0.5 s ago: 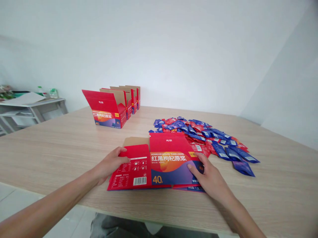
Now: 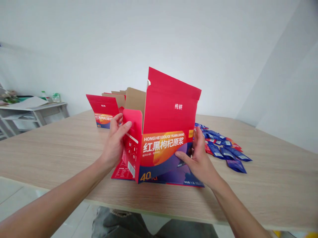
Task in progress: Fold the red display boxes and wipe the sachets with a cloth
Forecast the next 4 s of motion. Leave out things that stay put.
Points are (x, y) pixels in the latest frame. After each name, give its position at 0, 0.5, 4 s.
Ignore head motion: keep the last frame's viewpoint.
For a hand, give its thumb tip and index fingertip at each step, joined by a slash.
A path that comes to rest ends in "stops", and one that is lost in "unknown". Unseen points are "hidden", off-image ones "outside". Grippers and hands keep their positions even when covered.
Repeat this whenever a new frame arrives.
red display box: (160, 136) (159, 143) (164, 154)
left hand: (133, 121)/(127, 115) (145, 133)/(143, 130) (155, 156)/(162, 153)
right hand: (176, 151)/(198, 126) (171, 158)/(185, 131) (192, 156)/(195, 141)

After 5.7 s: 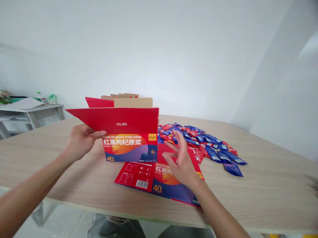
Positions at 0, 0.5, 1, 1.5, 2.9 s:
red display box: hidden hidden hidden (89, 122) (95, 120)
right hand: (166, 153)/(176, 131) (196, 159)/(212, 150) (193, 160)/(208, 152) (192, 161)/(206, 153) (196, 167)/(202, 163)

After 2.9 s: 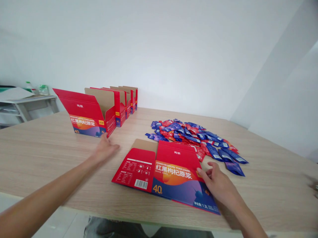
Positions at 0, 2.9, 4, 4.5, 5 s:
red display box: (166, 173) (151, 168) (156, 154) (96, 151) (58, 141)
left hand: (119, 146)/(109, 135) (126, 181)/(142, 176) (122, 171)/(119, 135) unknown

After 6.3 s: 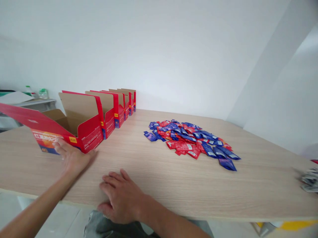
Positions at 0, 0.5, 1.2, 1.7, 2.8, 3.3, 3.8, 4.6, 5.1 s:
gray and white striped cloth: (311, 180) (311, 180) (297, 167) (293, 163) (149, 136) (141, 132) (145, 142) (141, 144) (129, 132)
red sachet: hidden (184, 145) (184, 145) (184, 145) (181, 143) (141, 144) (148, 140) (146, 155) (143, 134)
left hand: (97, 147)/(59, 140) (124, 164)/(109, 147) (136, 167)/(139, 152) (145, 164)/(146, 152) (149, 144)/(144, 139) (139, 138)/(144, 136) (145, 137)/(150, 133) (137, 140)/(144, 138) (117, 132)/(122, 132)
right hand: (96, 210)/(99, 189) (169, 186)/(168, 163) unknown

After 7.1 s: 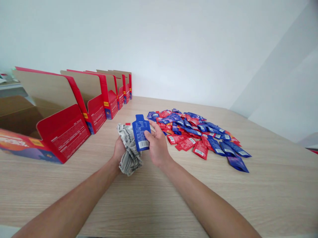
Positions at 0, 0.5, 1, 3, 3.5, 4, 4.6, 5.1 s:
gray and white striped cloth: hidden (130, 159) (123, 143) (137, 159) (133, 157) (128, 150) (121, 141) (124, 144)
blue sachet: (142, 134) (132, 139) (141, 135) (142, 133) stops
red sachet: (175, 139) (175, 139) (175, 139) (143, 140) (144, 140) (140, 142) (149, 127) (126, 130)
right hand: (143, 133)/(144, 121) (124, 149)/(128, 137) (140, 137)/(140, 126) (133, 152)/(140, 134) (148, 141)/(146, 127) (134, 153)/(138, 138) (149, 126)/(145, 122) (130, 129)/(132, 126)

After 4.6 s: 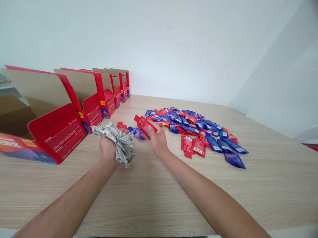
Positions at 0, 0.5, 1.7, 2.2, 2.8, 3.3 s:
gray and white striped cloth: (118, 141) (121, 143) hidden (124, 144) (128, 156) (123, 149)
red sachet: (146, 126) (123, 129) stops
red and orange sachet: (154, 129) (154, 129) hidden (122, 139) (131, 142) (134, 141)
right hand: (146, 125)/(142, 121) (127, 129)/(129, 125) (137, 141)/(135, 131) (125, 156)/(117, 142) (124, 153)/(127, 136) (133, 145)/(127, 135)

